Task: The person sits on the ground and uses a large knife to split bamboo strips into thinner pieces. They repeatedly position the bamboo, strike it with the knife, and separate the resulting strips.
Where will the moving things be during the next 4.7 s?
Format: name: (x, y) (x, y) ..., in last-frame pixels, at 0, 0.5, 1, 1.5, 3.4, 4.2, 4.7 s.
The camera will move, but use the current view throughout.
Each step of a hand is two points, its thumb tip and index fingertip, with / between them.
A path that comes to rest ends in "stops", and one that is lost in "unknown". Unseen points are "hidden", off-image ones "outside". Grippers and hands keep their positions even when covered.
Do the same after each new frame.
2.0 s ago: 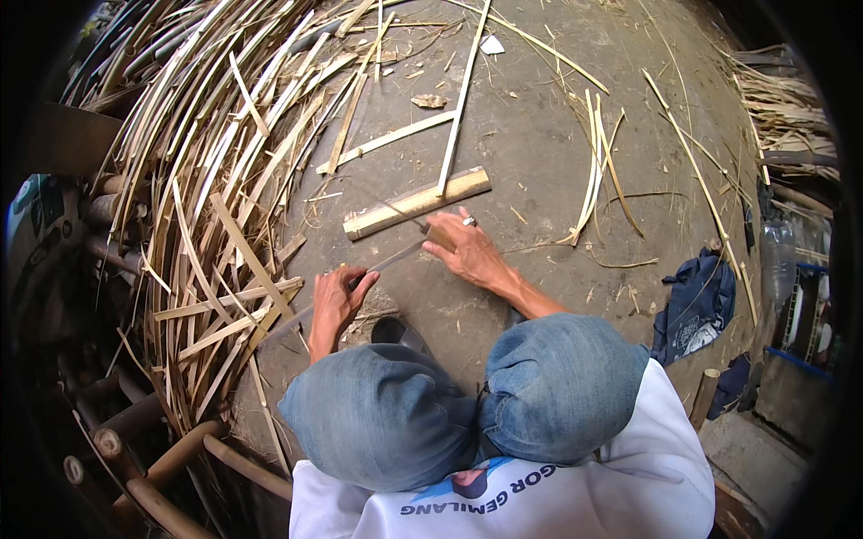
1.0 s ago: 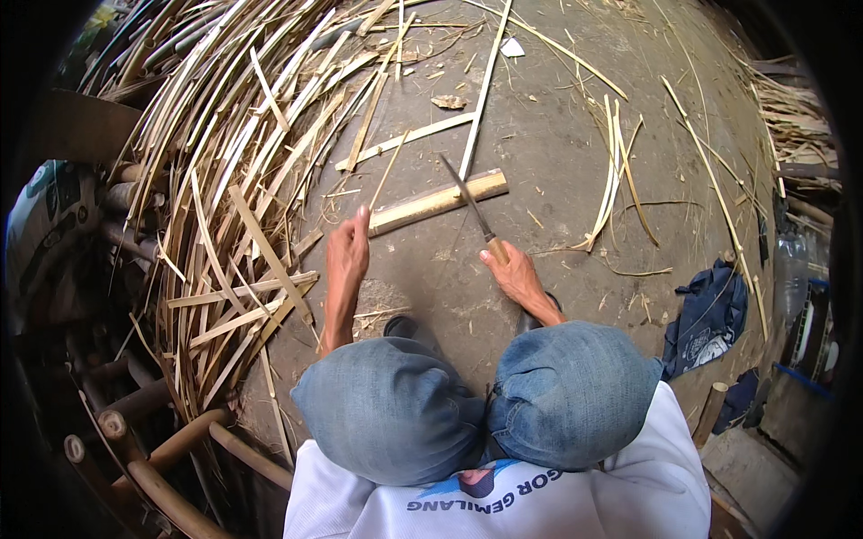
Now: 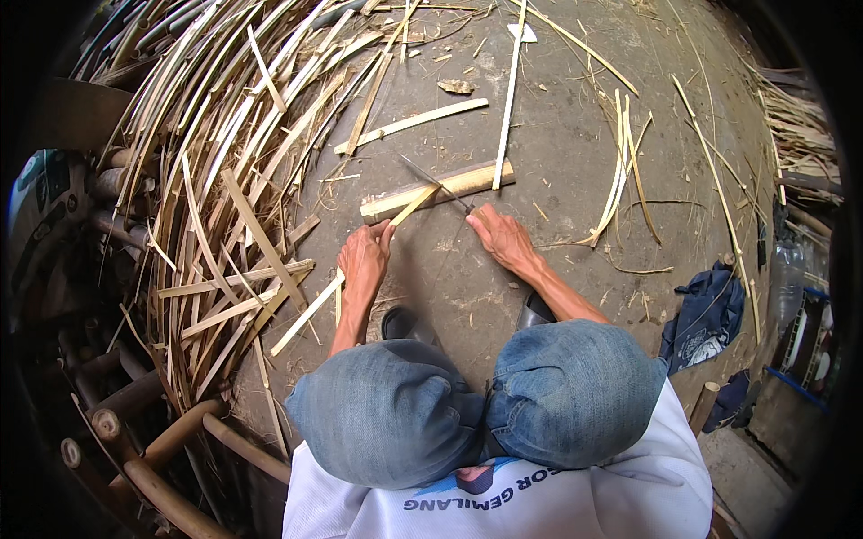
large knife with wooden handle: (450, 194) (449, 192) (436, 193) (429, 189) (449, 203) (450, 159) (535, 102)
bamboo strip with dark skin: (352, 267) (354, 265) (353, 276) (353, 277) (356, 267) (391, 256) (414, 210)
left hand: (391, 229)/(384, 226) (382, 239)/(377, 228) (391, 236)/(388, 229) (391, 234)/(387, 228) (389, 243)/(388, 234) (387, 264)/(385, 240) (362, 235)/(340, 216)
right hand: (472, 221)/(487, 220) (470, 220)/(482, 222) (458, 222)/(472, 219) (451, 224)/(466, 221) (460, 230)/(478, 236) (443, 208)/(447, 216) (512, 146)/(517, 161)

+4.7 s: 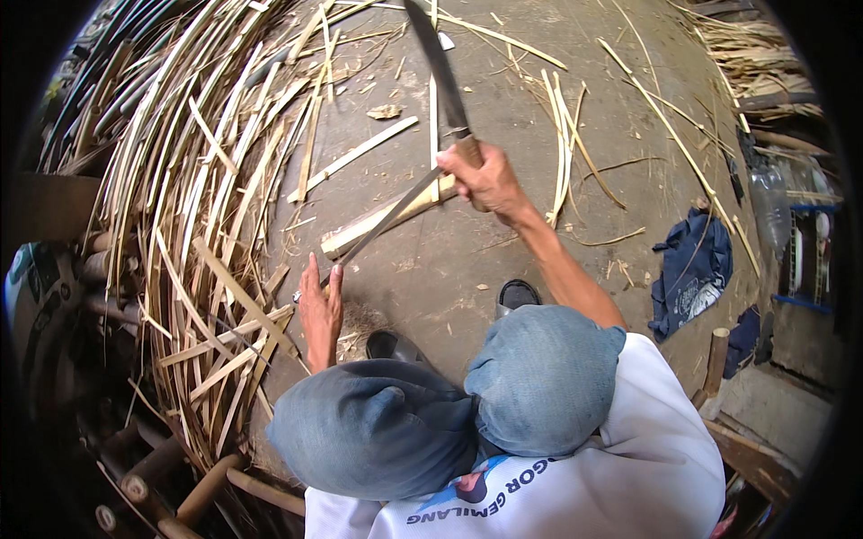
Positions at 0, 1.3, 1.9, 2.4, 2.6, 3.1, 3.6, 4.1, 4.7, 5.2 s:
large knife with wooden handle: (453, 108) (373, 175) (374, 175) (367, 175) (366, 176) (362, 176) (365, 159) (347, 148) (342, 171) (370, 181)
bamboo strip with dark skin: (371, 236) (314, 214) (318, 213) (320, 214) (320, 215) (321, 216) (329, 213) (333, 209) (309, 190) (287, 232)
left hand: (333, 269)/(312, 255) (333, 168)/(356, 187) (335, 166)/(351, 198) (337, 165)/(355, 195) (335, 166)/(355, 192) (328, 166)/(352, 168) (344, 167)/(363, 177) (336, 167)/(356, 187) (319, 158)/(314, 179) (249, 200)/(256, 226)
right hand: (440, 156)/(452, 168) (403, 159)/(389, 229) (400, 170)/(358, 200) (394, 169)/(391, 231) (392, 171)/(387, 231) (385, 161)/(374, 224) (387, 172)/(376, 209) (365, 186)/(350, 137) (352, 153)/(347, 204) (364, 159)/(372, 201)

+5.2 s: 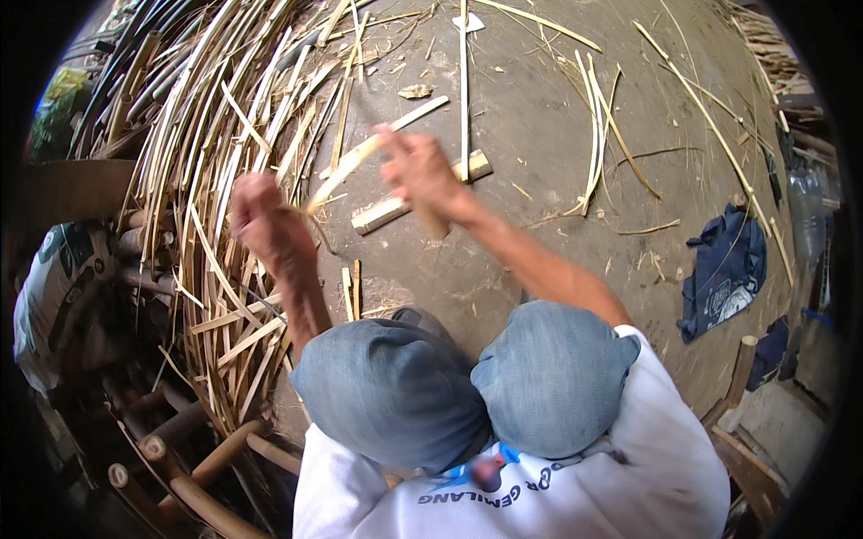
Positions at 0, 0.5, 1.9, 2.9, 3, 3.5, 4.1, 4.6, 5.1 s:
large knife with wooden handle: (396, 159) (450, 186) (387, 165) (388, 160) (389, 160) (391, 164) (391, 157) (359, 170) (414, 194)
bamboo strip with dark skin: (313, 206) (311, 240) (339, 200) (344, 199) (346, 199) (348, 201) (345, 195) (334, 188) (302, 238)
left hand: (275, 176)/(282, 200) (167, 233)/(200, 266) (351, 147)/(378, 148) (359, 146)/(387, 153) (360, 147)/(388, 153) (362, 151)/(390, 157) (365, 151)/(358, 146) (343, 155)/(334, 151) (209, 225)/(226, 209)
right hand: (390, 138)/(399, 179) (430, 165)/(440, 188) (402, 146)/(401, 205) (407, 150)/(410, 205) (408, 150)/(409, 206) (404, 144)/(394, 197) (395, 135)/(369, 154) (368, 144)/(357, 176) (409, 173)/(411, 196)

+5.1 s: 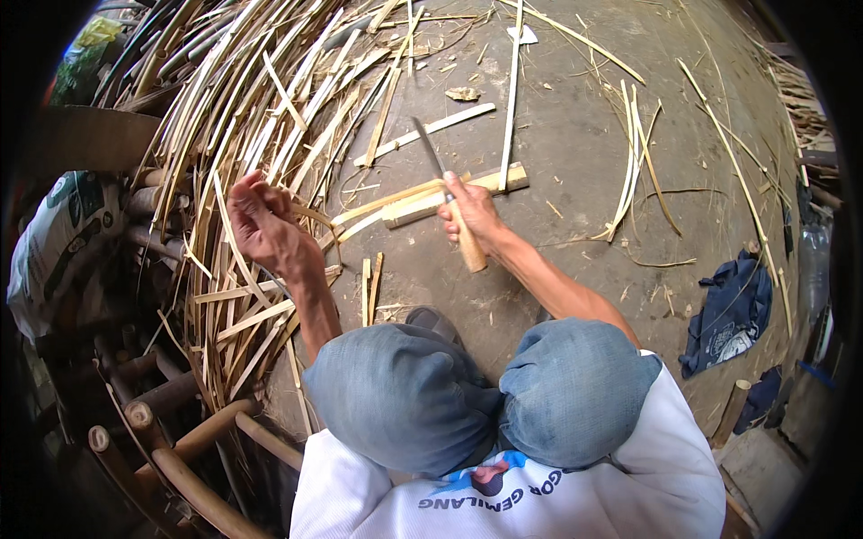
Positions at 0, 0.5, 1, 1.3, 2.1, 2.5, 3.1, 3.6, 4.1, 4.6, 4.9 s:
large knife with wooden handle: (449, 195) (438, 149) (416, 178) (419, 177) (419, 177) (420, 177) (418, 176) (413, 170) (421, 177) (458, 187) (445, 160)
bamboo strip with dark skin: (334, 224) (347, 205) (364, 202) (368, 202) (370, 201) (373, 201) (377, 201) (384, 202) (381, 196) (351, 223) (355, 199)
left hand: (241, 195)/(259, 181) (323, 161)/(360, 170) (377, 156)/(403, 162) (379, 152)/(406, 159) (381, 153)/(410, 159) (384, 154)/(414, 167) (385, 158)/(413, 158) (383, 156)/(409, 163) (377, 156)/(393, 155) (266, 193)/(291, 201) (347, 151)/(382, 164)
right hand: (448, 174)/(445, 196) (452, 129)/(440, 179) (428, 161)/(411, 203) (434, 161)/(412, 203) (436, 160)/(430, 212) (436, 164)/(429, 214) (437, 159)/(417, 196) (420, 166)/(411, 194) (432, 147)/(403, 172) (453, 164)/(451, 186) (454, 139)/(436, 164)

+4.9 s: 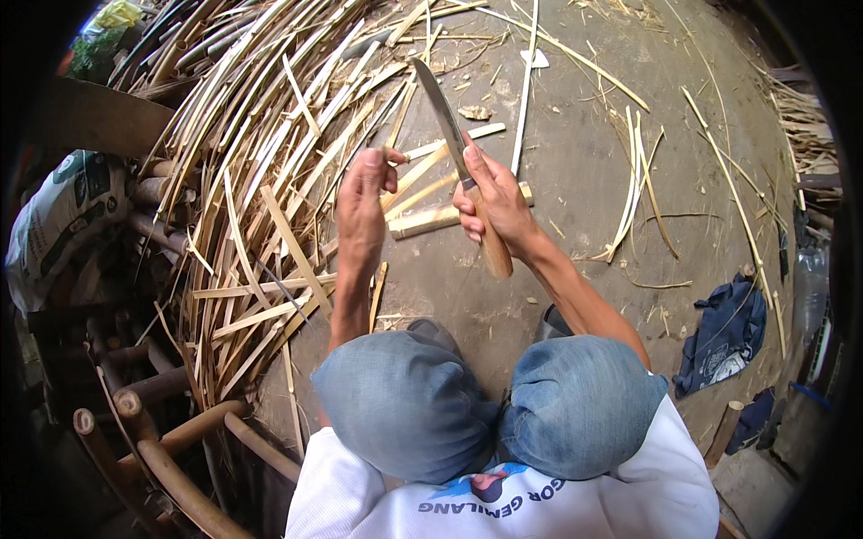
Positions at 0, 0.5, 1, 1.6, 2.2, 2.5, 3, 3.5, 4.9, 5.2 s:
large knife with wooden handle: (464, 171) (450, 184) (451, 186) (450, 185) (451, 187) (450, 187) (448, 191) (447, 195) (445, 210) (462, 206)
bamboo strip with dark skin: (376, 199) (397, 203) (397, 204) (398, 204) (401, 207) (400, 207) (401, 207) (406, 206) (370, 229) (359, 229)
left hand: (374, 152)/(404, 169) (417, 162)/(434, 178) (416, 162)/(429, 184) (418, 161)/(430, 182) (419, 166)/(439, 180) (418, 166)/(435, 180) (415, 166)/(435, 179) (412, 166)/(435, 176) (330, 192)/(343, 200) (263, 193)/(303, 196)
right hand: (475, 151)/(454, 174) (465, 171)/(437, 205) (467, 170)/(449, 215) (470, 173)/(456, 219) (470, 180)/(447, 212) (472, 178)/(449, 216) (464, 180)/(435, 206) (459, 171)/(444, 208) (448, 186)/(440, 207) (462, 185)/(453, 205)

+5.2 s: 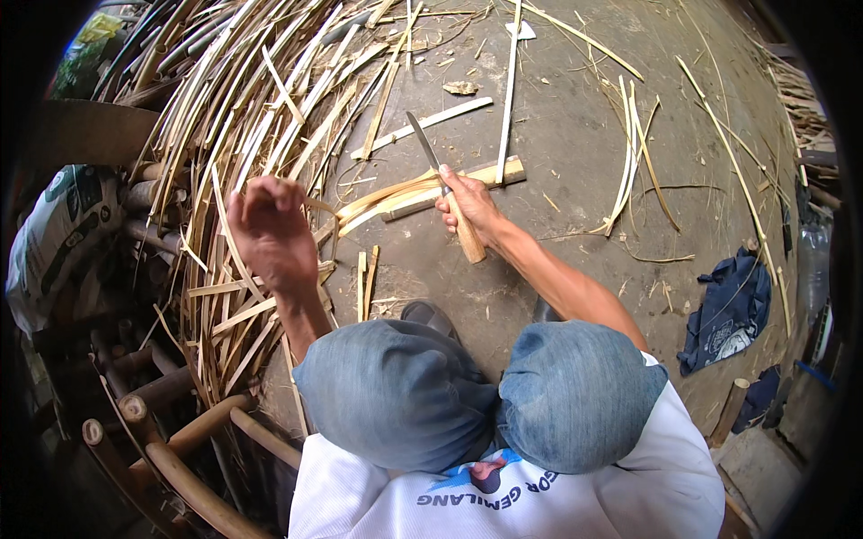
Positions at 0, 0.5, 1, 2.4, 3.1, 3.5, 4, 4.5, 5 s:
large knife with wooden handle: (445, 186) (431, 161) (431, 172) (427, 173) (424, 172) (422, 175) (413, 163) (356, 189) (405, 192)
bamboo strip with dark skin: (337, 217) (376, 187) (375, 194) (376, 195) (377, 193) (381, 195) (387, 195) (334, 186) (300, 231)
left hand: (235, 191)/(274, 190) (390, 142)/(406, 159) (394, 151)/(407, 166) (395, 156)/(408, 171) (394, 157)/(409, 170) (394, 158)/(406, 170) (397, 155)/(407, 166) (321, 162)/(315, 173) (195, 270)/(208, 253)
right hand: (443, 164)/(436, 185) (444, 140)/(410, 173) (447, 154)/(412, 183) (446, 161)/(437, 213) (442, 162)/(429, 208) (440, 158)/(429, 204) (430, 168)/(418, 182) (365, 149)/(354, 193) (406, 165)/(400, 188)

